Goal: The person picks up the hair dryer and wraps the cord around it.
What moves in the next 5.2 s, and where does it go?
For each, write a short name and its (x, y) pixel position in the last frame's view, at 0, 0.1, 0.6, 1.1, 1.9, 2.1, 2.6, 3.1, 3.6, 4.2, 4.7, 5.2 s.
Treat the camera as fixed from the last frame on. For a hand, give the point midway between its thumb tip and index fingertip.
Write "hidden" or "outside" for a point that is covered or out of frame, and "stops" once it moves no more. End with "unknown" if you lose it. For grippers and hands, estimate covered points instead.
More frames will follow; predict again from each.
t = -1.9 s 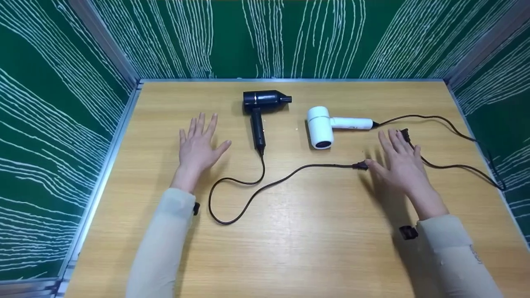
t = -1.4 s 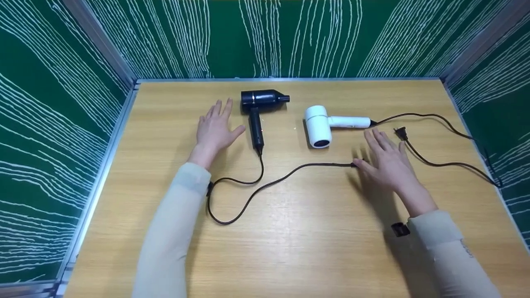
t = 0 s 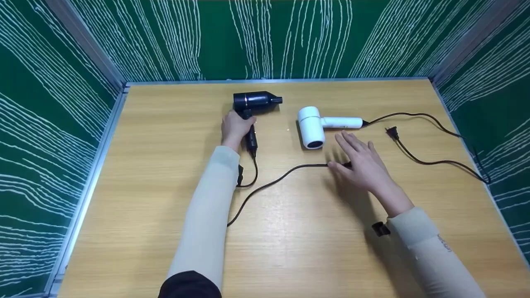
black hair dryer: (248, 110) (248, 110) (248, 110) (251, 105) (260, 102) (260, 103) (259, 106) (261, 110) (264, 113) (268, 121) (266, 137) (261, 145)
left hand: (258, 115) (260, 116) (260, 117) (265, 112) (277, 107) (277, 109) (277, 112) (278, 115) (271, 120) (244, 117) (245, 108) (248, 109)
right hand: (343, 147) (343, 148) (340, 149) (333, 147) (299, 135) (294, 134) (290, 140) (297, 139) (303, 139) (314, 140) (315, 151) (310, 155)

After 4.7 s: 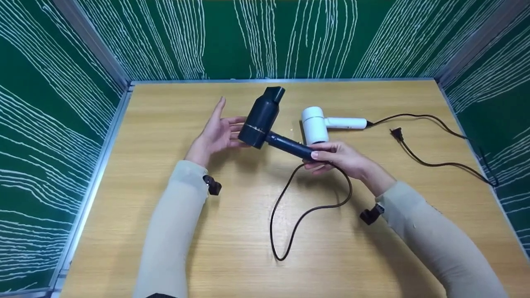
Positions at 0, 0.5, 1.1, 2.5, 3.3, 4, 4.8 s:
black hair dryer: (268, 137) (263, 145) (262, 143) (241, 122) (244, 126) (245, 126) (247, 124)
black hair dryer's power cord: (281, 259) (281, 259) (281, 259) (318, 231) (337, 212) (331, 199) (330, 206)
left hand: (248, 108) (251, 108) (262, 121) (237, 103) (239, 107) (240, 107) (243, 105)
right hand: (318, 151) (313, 155) (312, 149) (335, 140) (330, 124) (314, 103) (300, 130)

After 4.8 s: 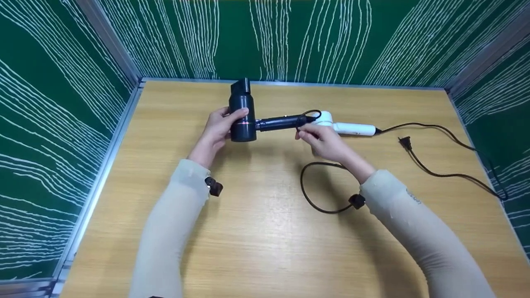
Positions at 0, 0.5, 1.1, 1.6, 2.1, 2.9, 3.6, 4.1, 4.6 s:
black hair dryer: (257, 125) (259, 126) (258, 130) (257, 134) (255, 132) (252, 125) (252, 117) stops
black hair dryer's power cord: (337, 212) (338, 213) (338, 213) (335, 205) (329, 192) (329, 199) (331, 206) (329, 207) (320, 205)
left hand: (253, 106) (257, 107) (258, 110) (258, 112) (257, 111) (249, 106) (248, 100) (248, 98) (247, 96)
right hand: (309, 134) (311, 142) (317, 140) (318, 127) (315, 119) (313, 121) (312, 129) (311, 132) (309, 147)

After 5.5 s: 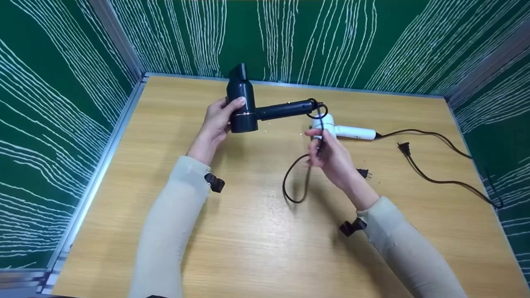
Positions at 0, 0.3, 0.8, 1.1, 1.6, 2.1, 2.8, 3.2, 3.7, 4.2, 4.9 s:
black hair dryer: (257, 113) (258, 117) (256, 112) (256, 112) (256, 111) (257, 113) (263, 123) (265, 127) (262, 125) (259, 119) (261, 114)
black hair dryer's power cord: (305, 194) (316, 195) (317, 202) (317, 204) (319, 204) (328, 195) (355, 167) (358, 159) (349, 152) (340, 155) (313, 170)
left hand: (253, 95) (254, 97) (252, 93) (252, 93) (251, 92) (253, 93) (261, 99) (266, 104) (262, 102) (258, 98) (258, 94)
right hand: (325, 129) (320, 129) (315, 144) (315, 149) (314, 154) (314, 148) (332, 126) (327, 114) (322, 109) (318, 110) (316, 133)

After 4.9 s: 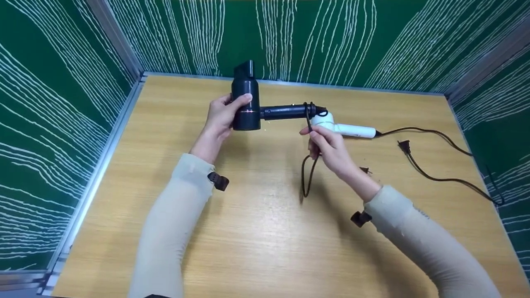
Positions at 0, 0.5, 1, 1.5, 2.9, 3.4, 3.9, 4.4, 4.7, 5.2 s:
black hair dryer: (261, 113) (261, 112) (260, 106) (263, 106) (259, 121) (259, 128) (261, 132) (261, 132) (259, 128) (260, 125)
black hair dryer's power cord: (313, 169) (303, 173) (306, 168) (305, 165) (317, 151) (325, 126) (329, 115) (328, 111) (327, 114) (319, 130)
left hand: (257, 93) (258, 91) (257, 87) (259, 85) (257, 97) (260, 104) (263, 108) (263, 108) (259, 106) (258, 103)
right hand: (316, 132) (313, 147) (311, 168) (311, 167) (318, 128) (323, 115) (322, 104) (317, 100) (317, 102) (315, 120)

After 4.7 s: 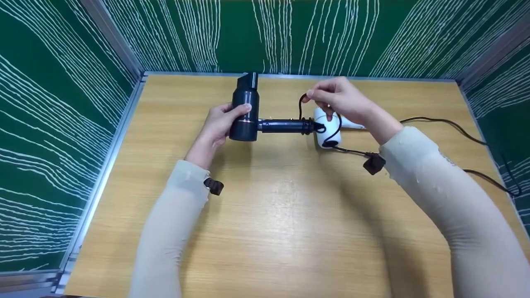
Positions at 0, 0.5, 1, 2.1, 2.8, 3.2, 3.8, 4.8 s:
black hair dryer: (258, 125) (260, 121) (261, 116) (262, 114) (259, 107) (262, 107) (267, 117) (271, 124)
black hair dryer's power cord: (328, 108) (319, 125) (308, 134) (309, 153) (305, 154) (311, 149) (335, 132) (316, 95)
left hand: (258, 102) (256, 99) (256, 95) (256, 94) (253, 87) (254, 85) (261, 92) (270, 100)
right hand: (316, 96) (315, 114) (314, 133) (310, 141) (310, 155) (313, 142) (330, 119) (325, 94)

